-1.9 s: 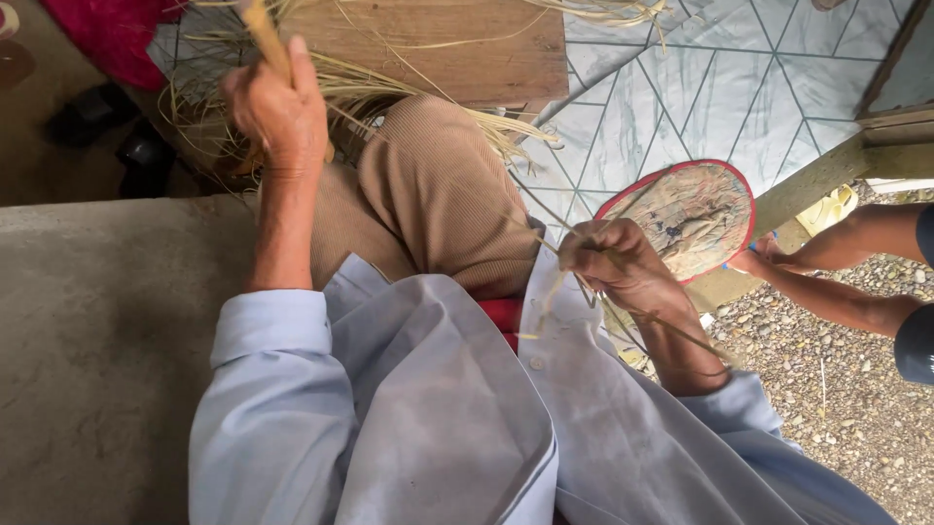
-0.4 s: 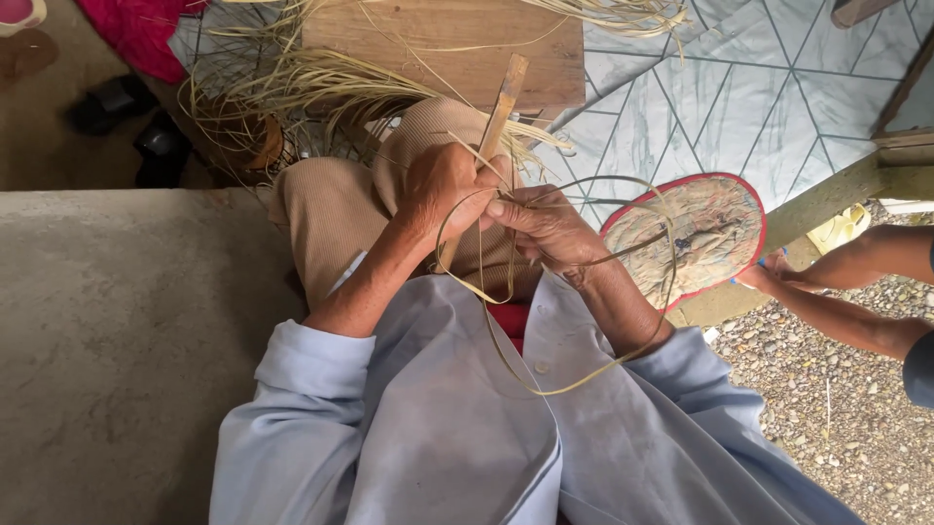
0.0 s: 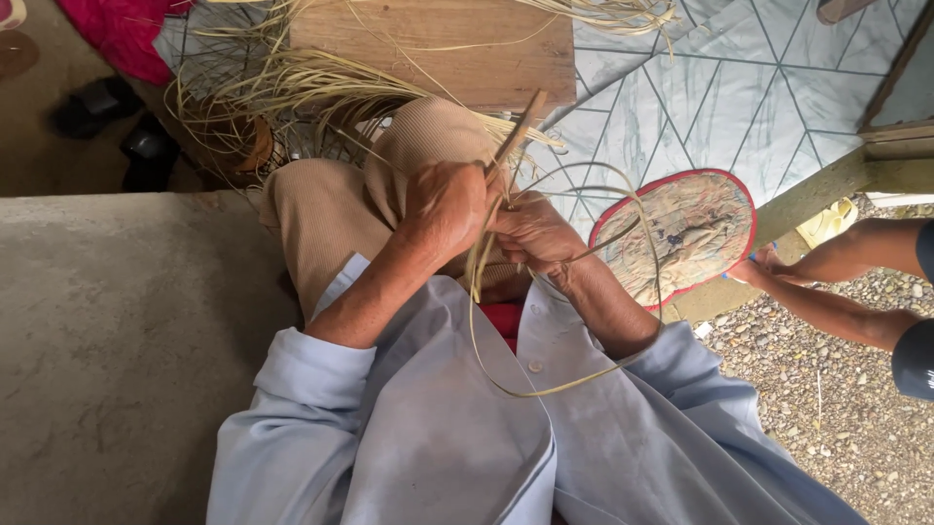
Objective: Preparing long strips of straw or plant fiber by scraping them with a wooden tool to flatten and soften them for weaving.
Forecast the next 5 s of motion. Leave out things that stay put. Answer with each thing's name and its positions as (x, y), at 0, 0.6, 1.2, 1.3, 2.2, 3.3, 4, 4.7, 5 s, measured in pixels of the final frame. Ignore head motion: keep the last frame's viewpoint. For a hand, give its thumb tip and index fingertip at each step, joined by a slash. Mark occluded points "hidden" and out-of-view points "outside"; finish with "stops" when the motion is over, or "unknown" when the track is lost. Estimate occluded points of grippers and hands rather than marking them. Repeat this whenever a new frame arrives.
flat wooden scraping tool: (493, 172) (392, 98) (333, 109) (418, 188) (337, 91) (316, 133) (451, 180) (413, 183) (287, 132)
bunch of long straw strips: (489, 226) (543, 256) (562, 248) (567, 245) (545, 232) (595, 134) (510, 231) (456, 207) (410, 147)
left hand: (508, 176)/(479, 200) (407, 86)/(395, 121) (374, 113)/(391, 133) (455, 179)/(454, 179) (354, 75)/(366, 117) (395, 150)/(408, 167) (493, 159)/(502, 168) (457, 168)/(453, 184) (326, 103)/(341, 114)
right hand: (473, 209)/(498, 227) (529, 248)/(532, 252) (539, 231)/(539, 243) (531, 226)/(530, 239) (526, 235)/(533, 247) (622, 142)/(626, 135) (512, 206)/(518, 214) (472, 206)/(470, 205) (510, 180)/(500, 180)

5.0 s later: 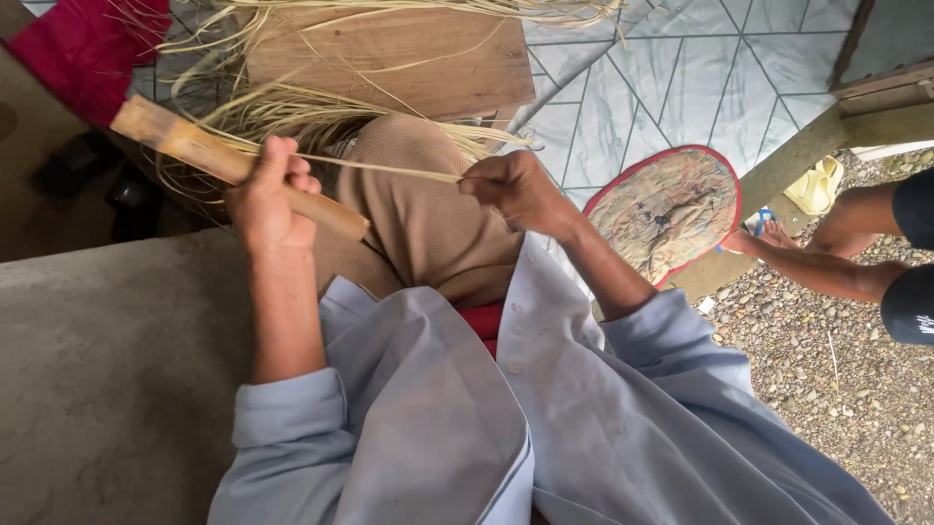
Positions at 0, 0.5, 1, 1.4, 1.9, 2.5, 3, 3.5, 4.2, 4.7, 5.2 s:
flat wooden scraping tool: (241, 169) (266, 122) (288, 99) (262, 113) (179, 150) (282, 205) (274, 218) (284, 206) (414, 163) (392, 166) (397, 175)
bunch of long straw strips: (365, 166) (363, 111) (378, 108) (381, 109) (372, 111) hidden hidden hidden hidden hidden hidden
bunch of long straw strips: hidden hidden hidden hidden hidden outside outside (410, 27) (380, 81) (350, 88) (361, 106)
left hand: (276, 136)/(293, 144) (287, 94)/(295, 101) (312, 107)/(312, 114) (292, 123)/(285, 122) (208, 122)/(205, 141) (297, 182)/(300, 185) (289, 193)/(293, 194) (309, 184)/(312, 186) (451, 147)/(446, 162) (439, 160)/(428, 162) (438, 185)/(430, 173)
right hand: (469, 185)/(458, 187) (462, 116)/(469, 120) (465, 134)/(470, 139) (463, 148)/(464, 153) (475, 137)/(487, 149) (557, 23)/(567, 16) (580, 2)/(589, 15) (565, 41)/(571, 32) (481, 166)/(471, 171) (458, 211)/(456, 210) (453, 211)/(446, 209)

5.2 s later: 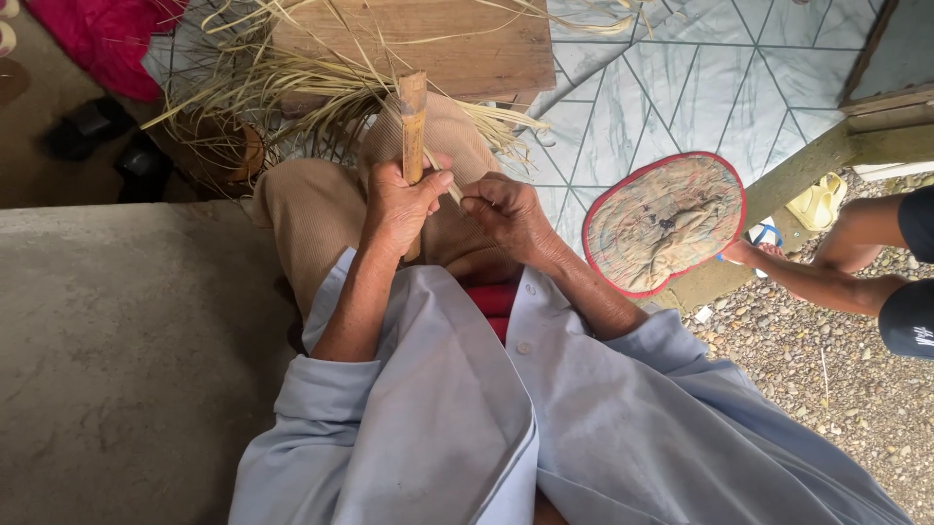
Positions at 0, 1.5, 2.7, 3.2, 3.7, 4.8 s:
flat wooden scraping tool: (413, 160) (120, 136) (489, 31) (497, 43) (443, 74) (420, 159)
bunch of long straw strips: (382, 88) (267, 118) (316, 88) (321, 64) (290, 80) (316, 134)
left hand: (454, 173)/(446, 160) (132, 88)/(131, 74) (503, 39)/(496, 34) (494, 37)/(494, 50) (420, 60)/(461, 48) (445, 163)/(423, 166)
right hand: (467, 200)/(459, 198) (570, 183)/(564, 193) (453, 194)/(458, 194) (450, 176)/(461, 182) (455, 172)/(453, 175) (457, 199)/(459, 209)

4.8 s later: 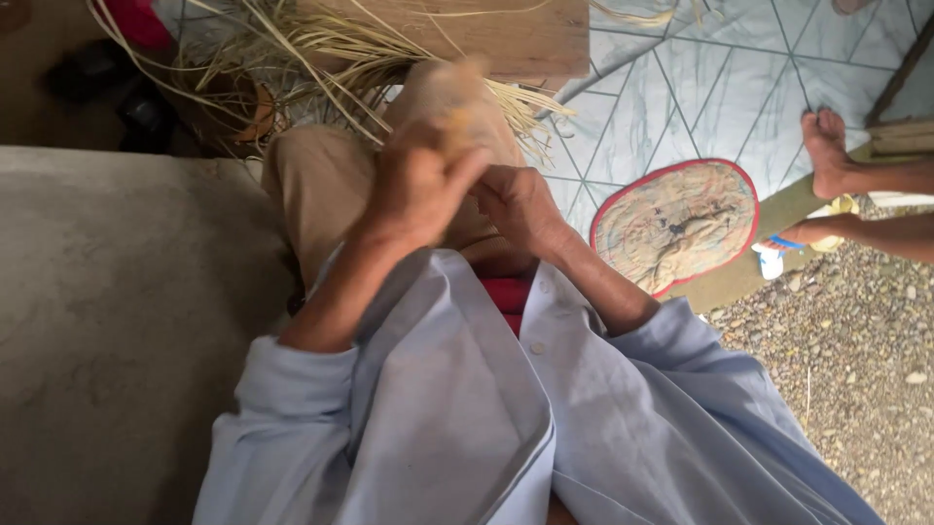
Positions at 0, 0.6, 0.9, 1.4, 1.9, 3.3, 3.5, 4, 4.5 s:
flat wooden scraping tool: (452, 143) (476, 132) (449, 109) (317, 66) (359, 168) (288, 27) (421, 73) (494, 113) (315, 48)
bunch of long straw strips: (343, 105) (364, 105) (360, 113) (376, 133) (378, 119) (385, 123) (381, 93) (368, 96) (378, 130)
left hand: (479, 151)/(454, 151) (507, 132)/(473, 160) (469, 101)/(448, 139) (334, 60)/(327, 100) (416, 160)/(406, 167) (316, 16)/(312, 58) (445, 79)/(432, 125) (514, 121)/(489, 140) (338, 35)/(325, 72)
right hand: (481, 188)/(481, 198) (494, 188)/(494, 208) (526, 221)/(532, 248) (561, 243)/(563, 265) (502, 187)/(495, 202) (518, 244)/(540, 273) (513, 207)/(528, 226) (503, 198)/(504, 222) (519, 253)/(519, 280)

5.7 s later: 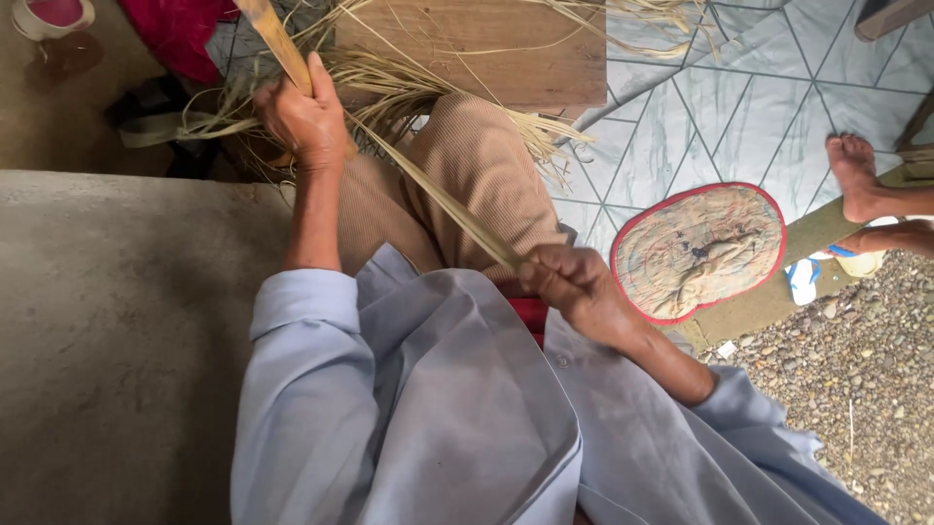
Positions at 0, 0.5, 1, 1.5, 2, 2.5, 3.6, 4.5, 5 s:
flat wooden scraping tool: (299, 76) (530, 177) (420, 91) (527, 227) (376, 82) (524, 157) (441, 108) (412, 112) (537, 177)
bunch of long straw strips: (401, 163) (410, 146) (445, 173) (413, 144) (447, 154) (419, 138) (501, 170) (451, 165) (423, 157)
left hand: (314, 53)/(323, 91) (549, 190)/(518, 205) (443, 94)/(429, 120) (549, 217)/(552, 206) (402, 68)/(416, 90) (536, 161)/(504, 187) (463, 101)/(442, 144) (435, 126)/(423, 148) (555, 181)/(527, 199)
right hand: (525, 263)/(543, 294) (524, 222)/(532, 238) (536, 294)/(542, 323) (551, 214)/(576, 229) (530, 256)/(543, 289) (538, 229)/(543, 247) (776, 340)/(731, 305) (547, 208)/(543, 219) (521, 214)/(521, 226)

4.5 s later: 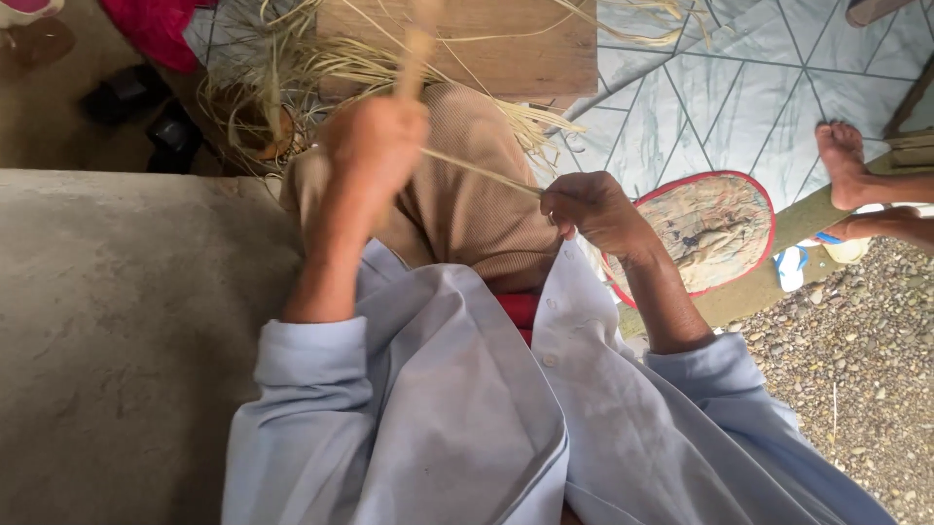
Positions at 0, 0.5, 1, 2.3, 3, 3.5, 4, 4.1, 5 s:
flat wooden scraping tool: (404, 102) (534, 169) (496, 129) (475, 130) (424, 99) (513, 142) (374, 92) (401, 95) (364, 89)
bunch of long straw strips: (445, 157) (416, 149) (412, 132) (420, 129) (452, 173) (431, 153) (435, 173) (447, 164) (437, 160)
left hand: (428, 118)/(416, 140) (552, 174)/(524, 192) (512, 135)/(489, 146) (495, 116)/(489, 133) (455, 96)/(440, 108) (524, 166)/(499, 180) (400, 89)/(377, 114) (435, 100)/(411, 120) (379, 72)/(388, 101)
right hand: (544, 201)/(539, 212) (517, 207)/(517, 219) (524, 212)/(522, 234) (543, 220)/(546, 248) (531, 235)/(537, 251) (539, 236)/(538, 254) (565, 253)/(561, 267) (565, 237)/(564, 250) (541, 254)/(545, 275)

